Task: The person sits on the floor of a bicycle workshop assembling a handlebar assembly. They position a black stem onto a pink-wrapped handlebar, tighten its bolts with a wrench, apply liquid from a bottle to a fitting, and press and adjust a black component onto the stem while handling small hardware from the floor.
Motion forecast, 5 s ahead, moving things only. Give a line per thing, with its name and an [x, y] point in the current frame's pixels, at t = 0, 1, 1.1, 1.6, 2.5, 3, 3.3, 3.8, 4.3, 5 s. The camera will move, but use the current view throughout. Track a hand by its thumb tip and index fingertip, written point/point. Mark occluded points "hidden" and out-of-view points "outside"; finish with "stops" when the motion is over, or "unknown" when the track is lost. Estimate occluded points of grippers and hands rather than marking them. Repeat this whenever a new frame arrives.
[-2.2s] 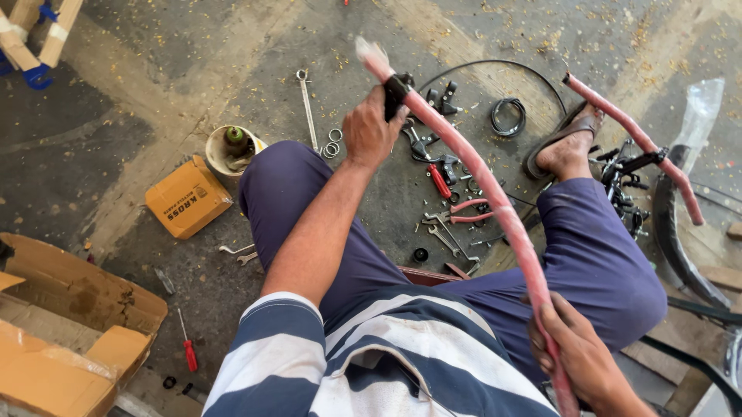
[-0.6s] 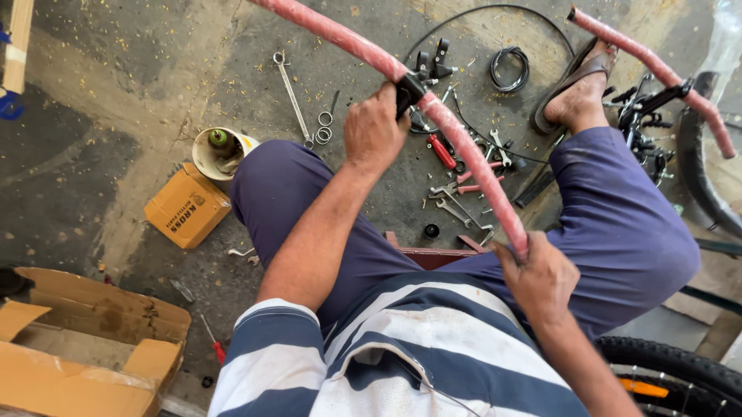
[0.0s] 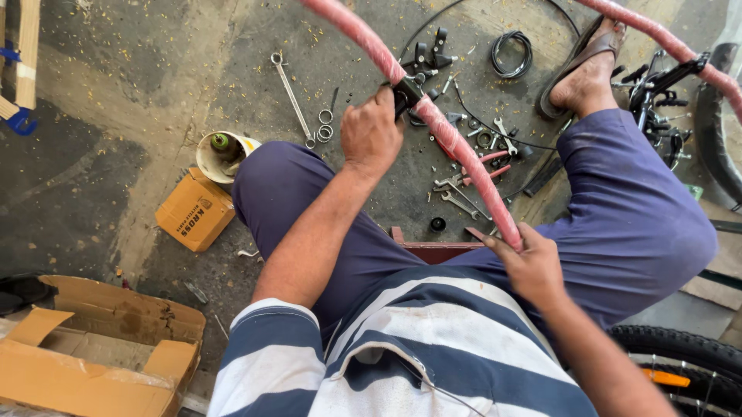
pink-wrapped handlebar: [413, 96] [413, 95] [406, 92] [403, 94] [406, 98] [407, 109] [412, 113] stops
black handlebar stem: [402, 100] [406, 102] [398, 98] [396, 99] [398, 108] [402, 120] [407, 123] [404, 123] [405, 123] [407, 138]
left hand: [398, 113]/[388, 97] [411, 117]/[395, 108] [399, 110]/[387, 97] [394, 111]/[385, 99] [409, 119]/[399, 103] [417, 127]/[402, 114] [419, 130]/[405, 120] [416, 131]/[403, 121] [415, 128]/[388, 107] [301, 125]/[279, 116]
right hand: [492, 237]/[506, 239] [469, 215]/[486, 217] [468, 218]/[483, 219] [469, 225]/[485, 225] [502, 196]/[516, 190] [510, 188]/[525, 176] [510, 183]/[532, 175] [505, 182]/[526, 174] [505, 185]/[521, 173] [514, 158]/[533, 155]

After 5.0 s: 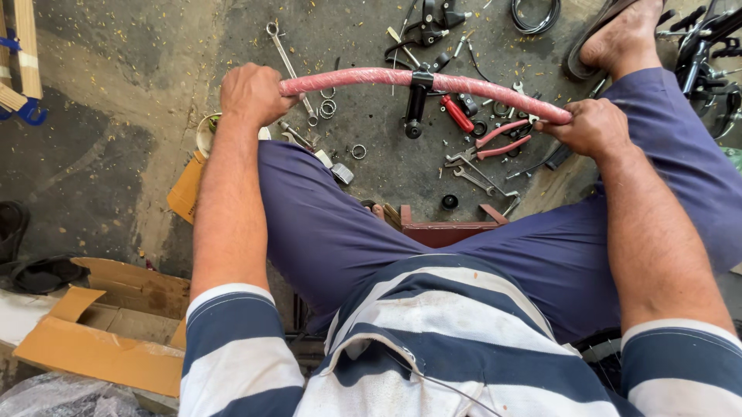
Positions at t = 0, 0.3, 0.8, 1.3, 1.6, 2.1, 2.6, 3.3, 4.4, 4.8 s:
pink-wrapped handlebar: [422, 80] [423, 78] [420, 89] [401, 82] [311, 40] [367, 118] [369, 113] stops
black handlebar stem: [415, 110] [416, 108] [418, 93] [378, 93] [348, 92] [365, 176] stops
silver offset ring wrench: [486, 178] [486, 178] [486, 178] [486, 178] [480, 161] [469, 128] [444, 51] [428, 36] [439, 51] [430, 31]
left hand: [302, 101]/[279, 93] [306, 97]/[280, 75] [426, 94]/[396, 63] [400, 82]/[380, 58] [337, 38]/[333, 32] [385, 133]/[380, 118] stops
right hand: [535, 128]/[558, 122] [536, 131]/[557, 127] [522, 157]/[543, 154] [540, 141]/[537, 143] [474, 159]/[481, 153] [452, 130]/[451, 117] [404, 125]/[421, 116] [410, 119]/[419, 113] [401, 117]/[407, 117] [411, 120]/[419, 112]

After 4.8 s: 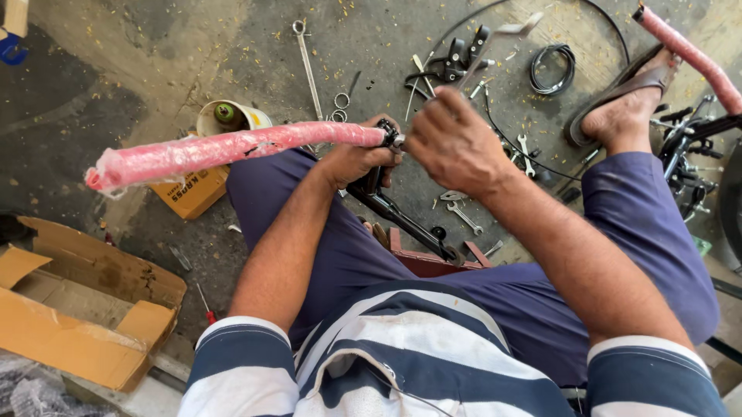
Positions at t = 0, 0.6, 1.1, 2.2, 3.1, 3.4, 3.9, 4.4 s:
silver offset ring wrench: [466, 79] [464, 81] [471, 80] [476, 83] [460, 162] [461, 154] [474, 125] [484, 110]

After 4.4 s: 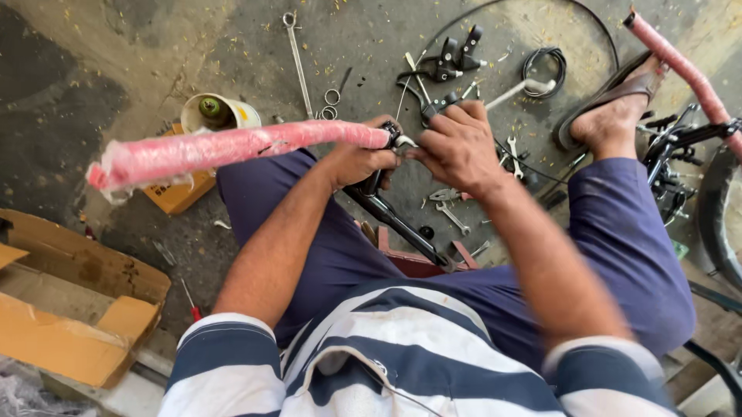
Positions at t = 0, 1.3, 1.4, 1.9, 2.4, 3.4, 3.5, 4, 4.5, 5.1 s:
pink-wrapped handlebar: [390, 138] [419, 99] [426, 96] [442, 89] [439, 92] [341, 95] [340, 106] [391, 133] [396, 134] [387, 130]
black handlebar stem: [365, 195] [412, 127] [416, 124] [429, 116] [428, 112] [332, 161] [331, 171] [354, 189] [366, 195] [365, 194]
silver offset ring wrench: [475, 112] [461, 174] [461, 174] [461, 174] [461, 174] [456, 195] [460, 200] [487, 168] [449, 118] [430, 177]
left hand: [398, 160]/[397, 146] [429, 119]/[410, 73] [410, 109]/[397, 69] [326, 78]/[297, 62] [425, 133]/[410, 105] [364, 115]/[336, 73] [364, 124]/[340, 79] [404, 158]/[394, 145] [407, 154]/[396, 151] [402, 144]/[385, 140]
right hand: [409, 154]/[421, 147] [525, 180]/[540, 170] [531, 171]/[545, 164] [534, 158]/[554, 155] [524, 174]/[543, 174] [439, 166]/[442, 161] [441, 166]/[441, 158] [443, 177]/[452, 167] [426, 151]/[442, 141] [411, 165]/[415, 180]

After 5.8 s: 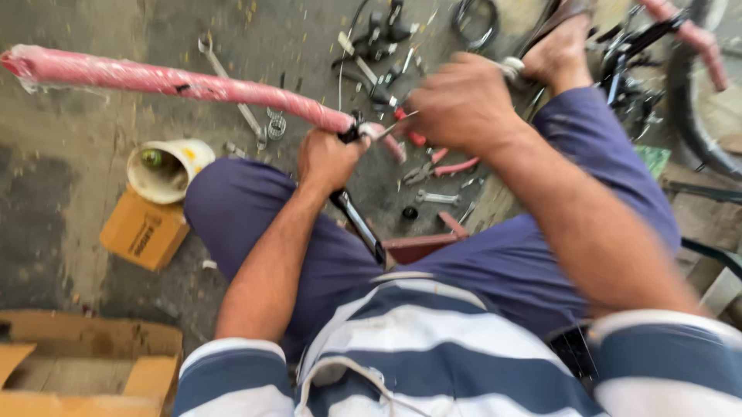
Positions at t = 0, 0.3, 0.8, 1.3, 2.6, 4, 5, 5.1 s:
pink-wrapped handlebar: [351, 126] [352, 119] [377, 116] [379, 125] [389, 130] [407, 129] [407, 126] [398, 129]
black handlebar stem: [341, 199] [344, 190] [356, 187] [355, 196] [359, 199] [368, 199] [365, 196] [355, 197]
silver offset ring wrench: [438, 102] [418, 155] [436, 95] [471, 108] [469, 143] [479, 157] [504, 151] [487, 153]
left hand: [369, 138]/[352, 135] [369, 131]/[347, 131] [390, 131]/[371, 127] [390, 140]/[375, 135] [401, 146]/[388, 138] [409, 144]/[401, 132] [405, 138]/[397, 129] [400, 147]/[393, 139]
right hand: [406, 126]/[426, 120] [390, 149]/[396, 156] [421, 121]/[437, 114] [450, 143]/[466, 134] [464, 158]/[489, 151] [453, 166]/[475, 161] [452, 164]/[472, 153] [477, 174]/[499, 171]

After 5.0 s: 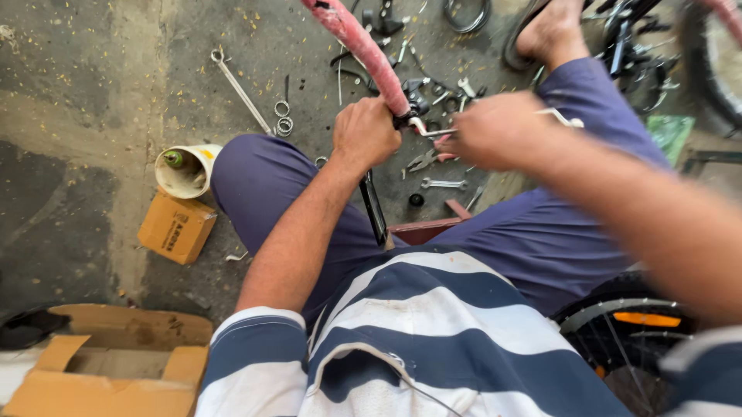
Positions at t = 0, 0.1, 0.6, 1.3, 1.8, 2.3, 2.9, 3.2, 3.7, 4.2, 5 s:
pink-wrapped handlebar: [402, 112] [393, 116] [380, 121] [421, 113] [429, 112] [382, 149] [372, 111] [338, 126] [355, 119] [379, 110] [376, 137]
black handlebar stem: [366, 183] [357, 185] [346, 187] [382, 185] [383, 182] [340, 216] [336, 178] [314, 192] [335, 191] [351, 181] [345, 210]
silver offset ring wrench: [493, 125] [479, 131] [403, 164] [509, 113] [510, 121] [436, 177] [427, 102] [412, 119] [388, 161] [472, 100] [445, 161]
left hand: [400, 124]/[392, 116] [397, 133]/[389, 126] [393, 129]/[377, 129] [414, 125]/[409, 110] [412, 123]/[419, 111] [370, 151]/[369, 147] [371, 134]/[365, 121] [346, 140]/[340, 120] [363, 135]/[350, 130] [385, 126]/[375, 117] [382, 149]/[374, 142]
right hand: [443, 143]/[464, 131] [472, 152]/[495, 148] [376, 160]/[387, 145] [450, 145]/[465, 150] [502, 135]/[518, 142] [431, 182]/[439, 181] [440, 121]/[461, 122] [419, 126]/[440, 126] [361, 166]/[366, 149] [422, 135]/[434, 139] [415, 168]/[434, 156]

